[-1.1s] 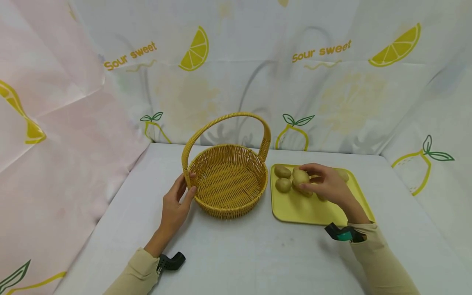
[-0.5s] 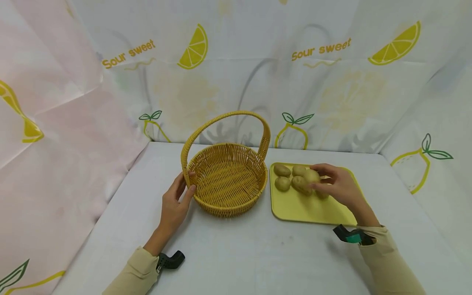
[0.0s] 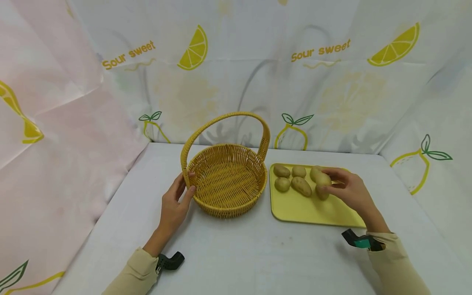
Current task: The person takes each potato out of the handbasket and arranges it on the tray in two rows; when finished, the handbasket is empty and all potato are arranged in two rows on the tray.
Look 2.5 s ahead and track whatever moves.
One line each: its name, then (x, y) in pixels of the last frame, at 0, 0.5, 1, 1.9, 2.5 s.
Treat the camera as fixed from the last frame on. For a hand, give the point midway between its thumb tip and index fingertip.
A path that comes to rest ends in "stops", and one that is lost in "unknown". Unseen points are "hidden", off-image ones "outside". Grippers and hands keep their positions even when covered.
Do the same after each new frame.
round potato: (323, 181) (331, 184) (337, 186) (342, 190) (340, 192)
right hand: (318, 179) (327, 182) (333, 184) (338, 188) (336, 190)

